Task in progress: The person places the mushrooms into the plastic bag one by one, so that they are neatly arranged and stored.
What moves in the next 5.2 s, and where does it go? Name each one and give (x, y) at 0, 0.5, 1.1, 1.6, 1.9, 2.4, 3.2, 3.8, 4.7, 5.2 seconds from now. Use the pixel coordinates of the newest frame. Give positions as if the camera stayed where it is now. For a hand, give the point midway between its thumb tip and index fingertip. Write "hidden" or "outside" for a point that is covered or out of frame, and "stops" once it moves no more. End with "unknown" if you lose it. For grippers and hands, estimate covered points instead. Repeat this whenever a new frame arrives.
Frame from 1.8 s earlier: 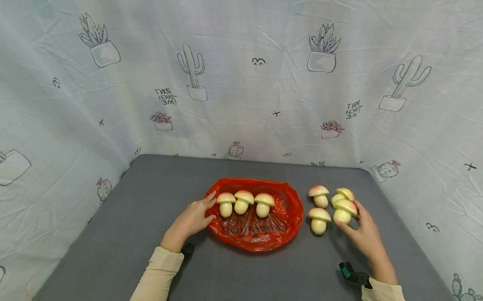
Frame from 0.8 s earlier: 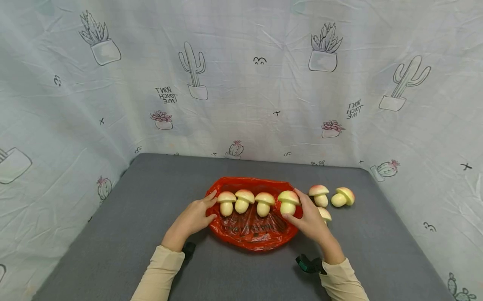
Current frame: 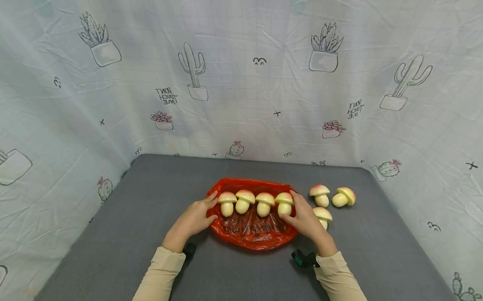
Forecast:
yellow mushroom with pink cap: (322, 217) (322, 217) (322, 217) (322, 217) (322, 217) (322, 217) (319, 217) (320, 215) (311, 208) (288, 209)
right hand: (283, 204) (282, 204) (282, 204) (294, 205) (309, 207) (321, 213) (317, 218) (319, 217) (309, 211) (287, 210)

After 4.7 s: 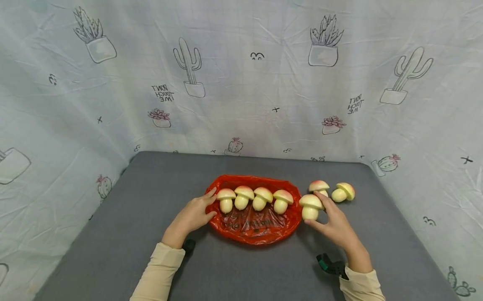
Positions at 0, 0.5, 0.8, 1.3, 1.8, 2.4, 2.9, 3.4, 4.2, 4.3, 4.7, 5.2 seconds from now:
yellow mushroom with pink cap: (310, 207) (287, 207) (274, 209) (247, 211) (236, 214) (233, 218) stops
right hand: (309, 208) (286, 207) (271, 209) (244, 211) (233, 213) (230, 218) (230, 218) (235, 216) (258, 206) (263, 204) (283, 200) (308, 196)

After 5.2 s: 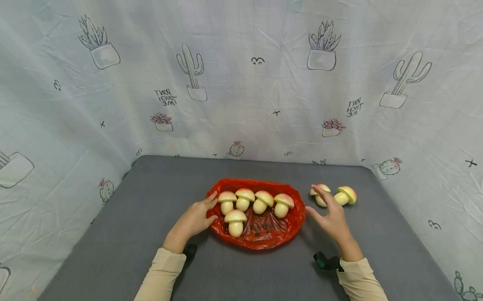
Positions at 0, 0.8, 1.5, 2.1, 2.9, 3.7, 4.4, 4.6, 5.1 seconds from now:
yellow mushroom with pink cap: (346, 196) (346, 196) (344, 196) (344, 196) (346, 200) (333, 194) (296, 204) (284, 207) (264, 217)
right hand: (309, 199) (342, 193) (345, 195) (346, 196) (348, 199) (333, 194) (294, 204) (282, 209) (261, 218)

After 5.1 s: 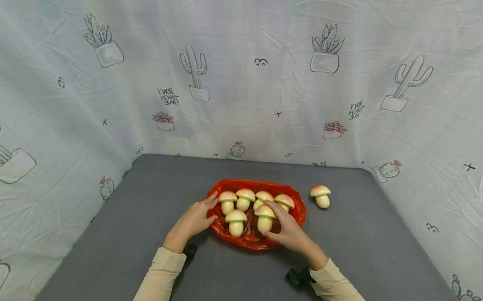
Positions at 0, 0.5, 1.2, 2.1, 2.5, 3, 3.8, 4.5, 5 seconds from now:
yellow mushroom with pink cap: (265, 217) (259, 222) stops
right hand: (261, 218) (255, 221) (253, 223) (259, 220) (269, 212) (282, 206) (323, 193) (322, 194) (319, 196)

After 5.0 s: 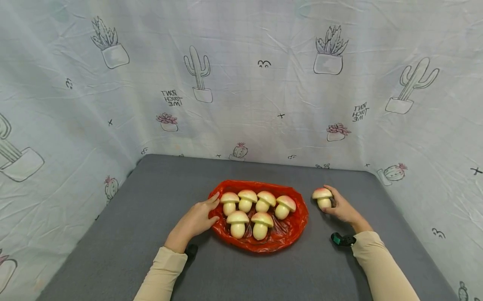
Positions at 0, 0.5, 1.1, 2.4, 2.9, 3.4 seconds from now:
yellow mushroom with pink cap: (323, 198) (323, 199) (322, 201) (286, 220) (282, 223) (281, 226)
right hand: (322, 198) (323, 199) (321, 201) (283, 220) (280, 225) (281, 226)

